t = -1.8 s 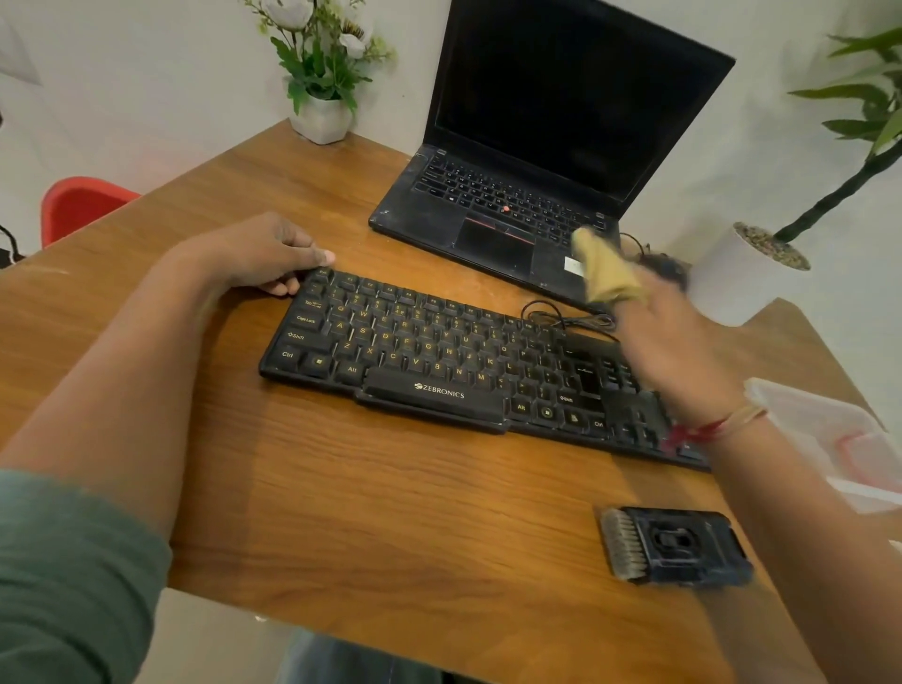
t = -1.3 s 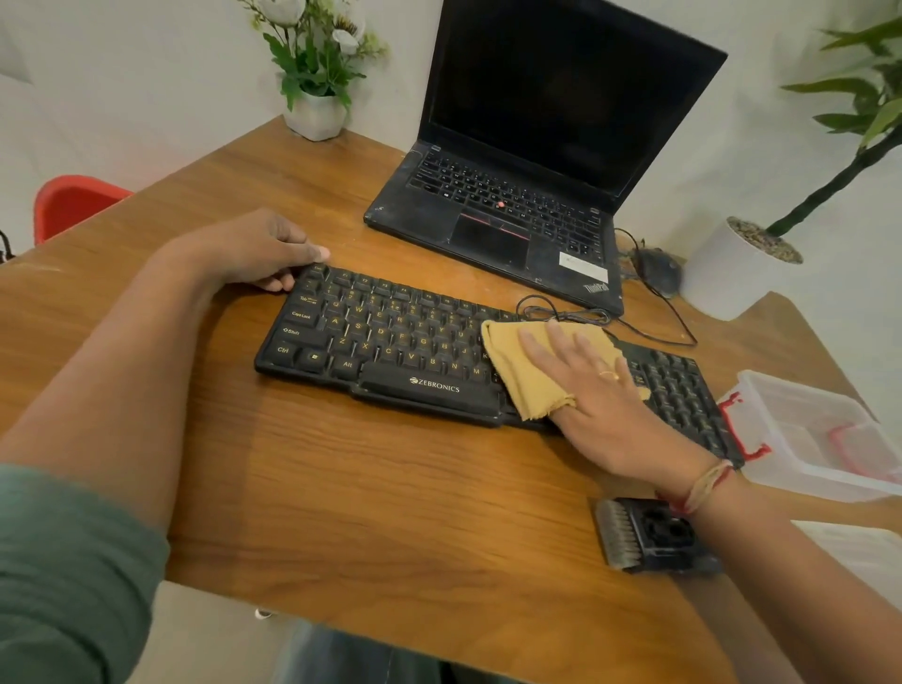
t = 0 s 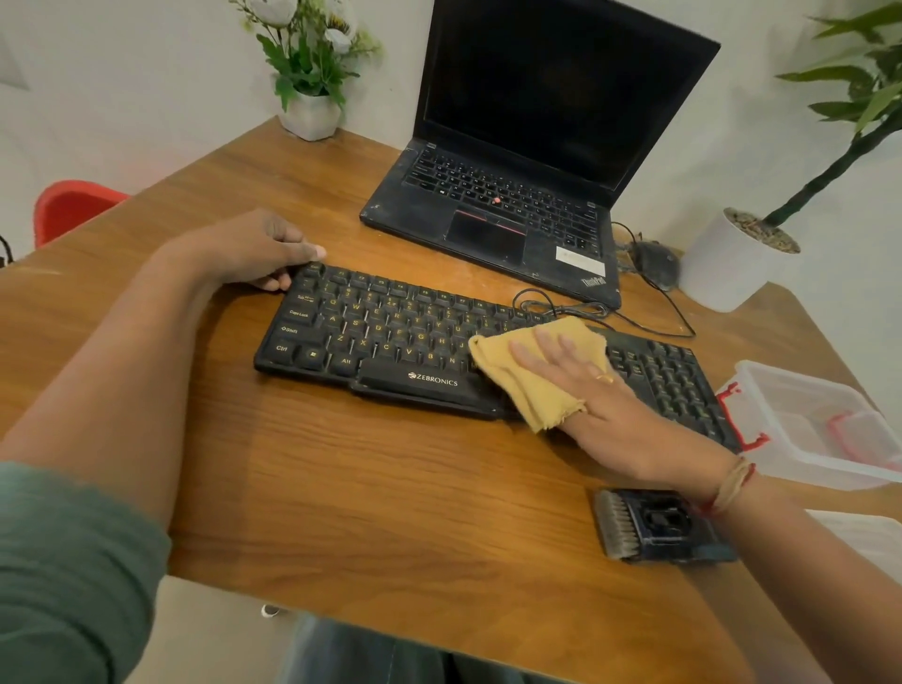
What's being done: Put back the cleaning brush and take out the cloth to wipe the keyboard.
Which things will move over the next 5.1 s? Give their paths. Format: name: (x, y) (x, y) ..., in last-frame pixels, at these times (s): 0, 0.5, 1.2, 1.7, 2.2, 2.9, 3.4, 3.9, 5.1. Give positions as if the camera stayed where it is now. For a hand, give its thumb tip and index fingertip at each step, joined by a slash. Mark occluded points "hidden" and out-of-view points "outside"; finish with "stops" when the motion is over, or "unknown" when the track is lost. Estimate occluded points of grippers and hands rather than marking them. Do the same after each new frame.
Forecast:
yellow cleaning cloth: (543, 368) (544, 362) (567, 336) (541, 332) (583, 303) (755, 338) (610, 410) (622, 398) (623, 383)
black Zebronics keyboard: (479, 357) (477, 357) (475, 357) (476, 357) (469, 360) (499, 365) (493, 361) (489, 362) (483, 362)
left hand: (321, 248)/(306, 274) (320, 248)/(310, 272) (319, 251)/(304, 274) (319, 251)/(307, 275) (317, 249)/(306, 273) (551, 440)/(559, 297) (549, 446)/(559, 293) (545, 448)/(559, 294) (536, 453)/(562, 295)
right hand: (535, 400)/(509, 339) (546, 383)/(523, 325) (570, 355)/(564, 301) (533, 343)/(518, 299) (589, 303)/(575, 297) (806, 297)/(750, 300) (608, 444)/(559, 420) (633, 426)/(594, 401) (642, 408)/(595, 369)

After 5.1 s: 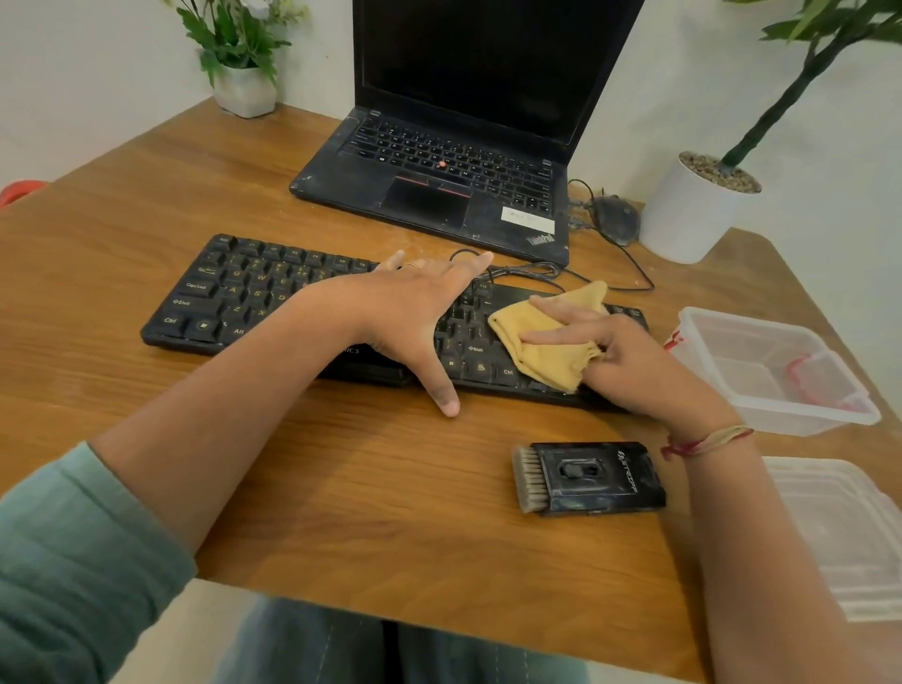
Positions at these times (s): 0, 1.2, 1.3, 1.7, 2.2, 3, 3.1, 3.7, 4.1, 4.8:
yellow cleaning cloth: (551, 336) (528, 309) (524, 306) (514, 296) (554, 311) (621, 330) (707, 310) (581, 370) (567, 361) (532, 304)
black Zebronics keyboard: (406, 324) (405, 323) (406, 323) (405, 322) (403, 323) (402, 322) (402, 322) (390, 318) stops
left hand: (458, 412)/(491, 250) (459, 409)/(489, 243) (459, 408)/(489, 241) (460, 408)/(489, 239) (460, 408)/(487, 242) (459, 405)/(486, 244) (460, 406)/(486, 246) (470, 397)/(476, 245) (470, 397)/(473, 257) (468, 396)/(470, 260)
right hand: (575, 361)/(518, 322) (531, 331)/(506, 282) (521, 325)/(499, 280) (510, 314)/(489, 279) (546, 336)/(521, 291) (630, 315)/(608, 341) (753, 273)/(702, 281) (604, 413)/(543, 355) (576, 393)/(534, 338) (534, 319)/(518, 269)

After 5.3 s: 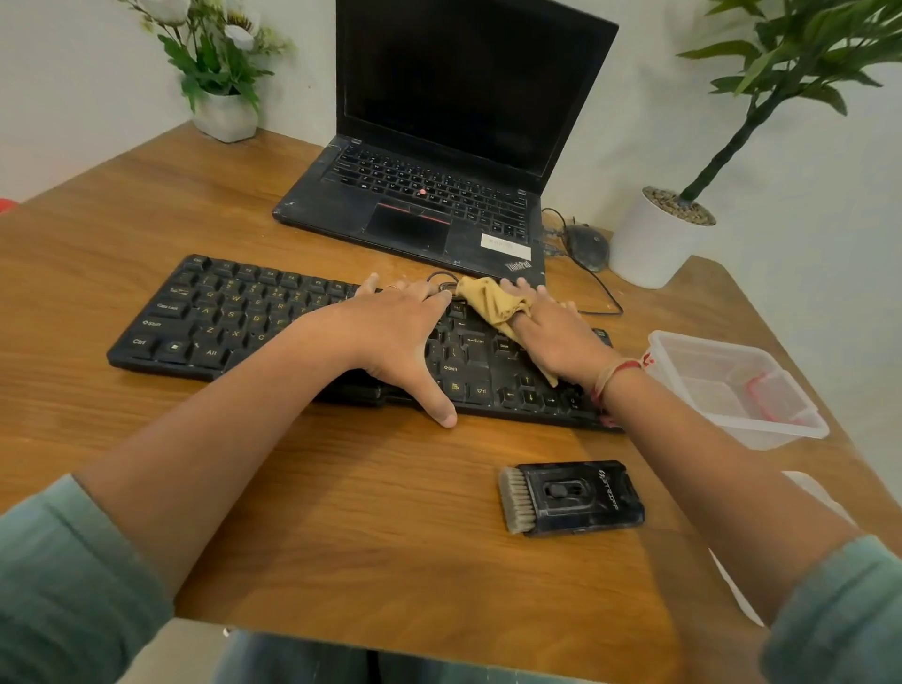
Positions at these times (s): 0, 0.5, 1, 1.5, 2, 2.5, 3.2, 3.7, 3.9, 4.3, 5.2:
yellow cleaning cloth: (500, 307) (574, 278) (544, 374) (535, 376) (526, 375) (543, 379) (528, 373) (578, 392) (655, 334) (558, 384) (500, 326)
right hand: (509, 304)/(502, 274) (588, 252)/(564, 228) (530, 398)/(489, 349) (513, 388)/(484, 352) (518, 377)/(492, 350) (545, 372)/(531, 381) (517, 383)/(498, 351) (575, 352)/(585, 392) (673, 289)/(664, 277) (558, 397)/(532, 364) (510, 322)/(480, 303)

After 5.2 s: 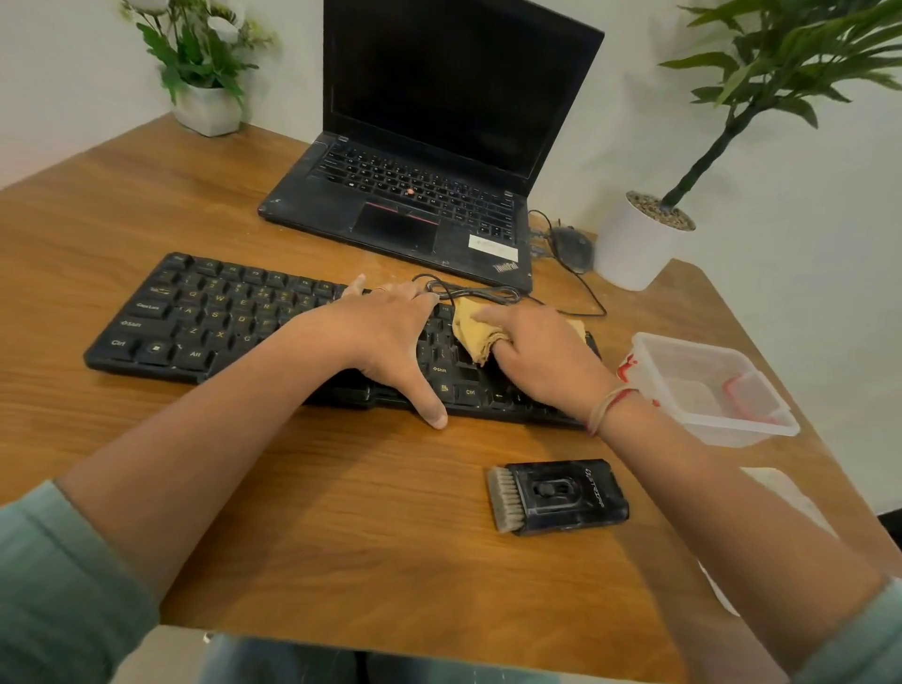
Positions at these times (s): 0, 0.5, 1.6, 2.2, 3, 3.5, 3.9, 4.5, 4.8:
yellow cleaning cloth: (489, 327) (484, 321) (528, 325) (518, 329) (642, 299) (543, 339) (552, 393) (537, 322) (558, 382)
black Zebronics keyboard: (354, 344) (353, 345) (350, 345) (347, 345) (338, 337) (327, 332) (323, 334) stops
left hand: (444, 421)/(438, 291) (446, 422)/(438, 294) (446, 421)/(437, 295) (443, 421)/(437, 295) (487, 410)/(466, 278) (477, 411)/(454, 286) (473, 417)/(457, 295) stops
right hand: (498, 324)/(469, 304) (475, 325)/(448, 307) (536, 322)/(520, 308) (510, 329)/(488, 316) (676, 256)/(649, 261) (520, 362)/(508, 317) (541, 430)/(512, 375) (511, 330)/(504, 298) (547, 414)/(518, 363)

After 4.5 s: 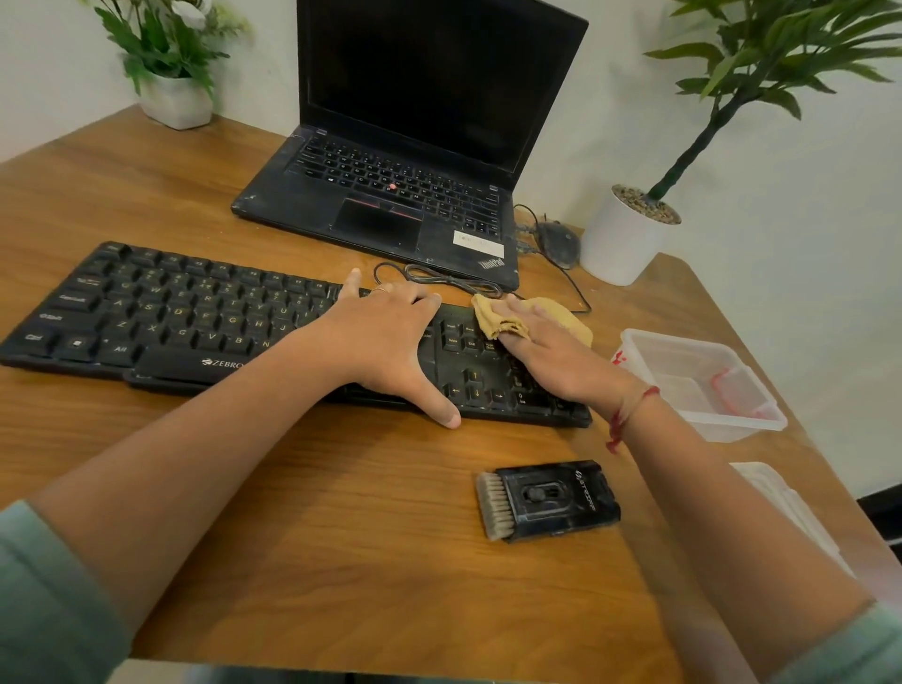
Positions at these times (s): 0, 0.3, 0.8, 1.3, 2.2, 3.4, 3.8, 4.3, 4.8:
yellow cleaning cloth: (524, 320) (546, 382) (642, 302) (500, 331) (522, 330) (518, 383) (522, 407) (532, 401) (539, 365)
black Zebronics keyboard: (300, 337) (299, 337) (293, 335) (280, 333) stops
left hand: (457, 419)/(439, 294) (458, 418)/(439, 293) (446, 418)/(432, 292) (435, 413)/(423, 288) stops
right hand: (498, 329)/(490, 295) (536, 415)/(506, 364) (686, 254)/(668, 240) (502, 352)/(478, 311) (524, 352)/(508, 311) (519, 412)/(488, 372) (529, 438)/(490, 407) (534, 432)/(497, 403) (531, 386)/(516, 346)

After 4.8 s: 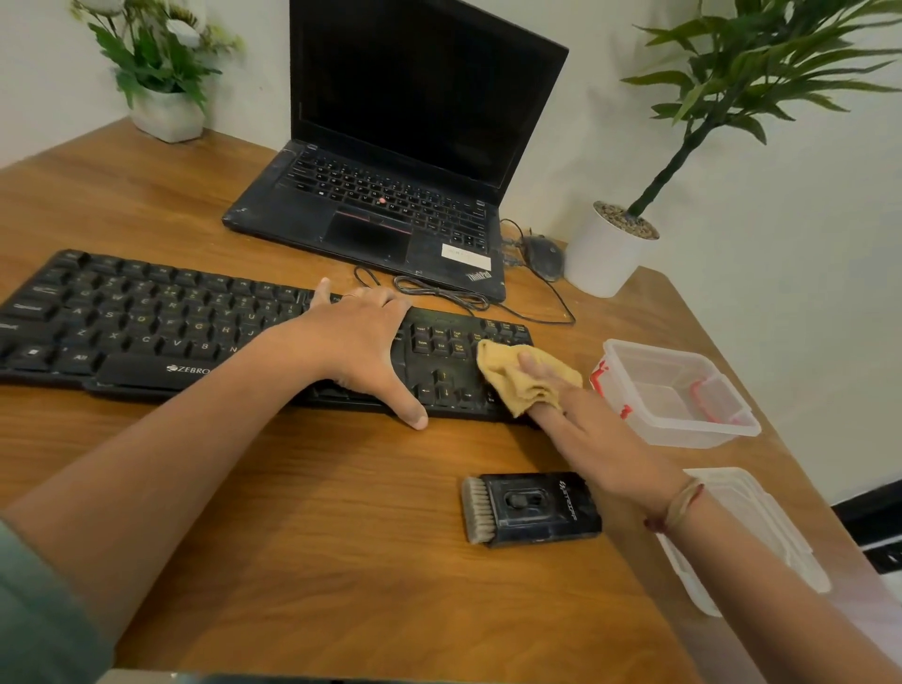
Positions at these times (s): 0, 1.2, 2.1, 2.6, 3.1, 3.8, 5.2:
yellow cleaning cloth: (524, 374) (502, 357) (591, 396) (524, 329) (276, 255) (57, 353) (53, 349)
black Zebronics keyboard: (265, 344) (268, 343) (288, 343) (299, 346) (309, 349) (348, 352) (342, 355)
left hand: (425, 422)/(414, 296) (426, 420)/(412, 298) (428, 420)/(413, 293) (141, 214)/(137, 218) (156, 254)/(167, 258) (167, 245)/(182, 268) (177, 249)/(167, 280)
right hand: (517, 394)/(502, 355) (490, 379)/(481, 333) (608, 355)/(569, 358) (561, 270)/(524, 267) (268, 246)/(247, 230) (3, 383)/outside (79, 367)/(32, 352)

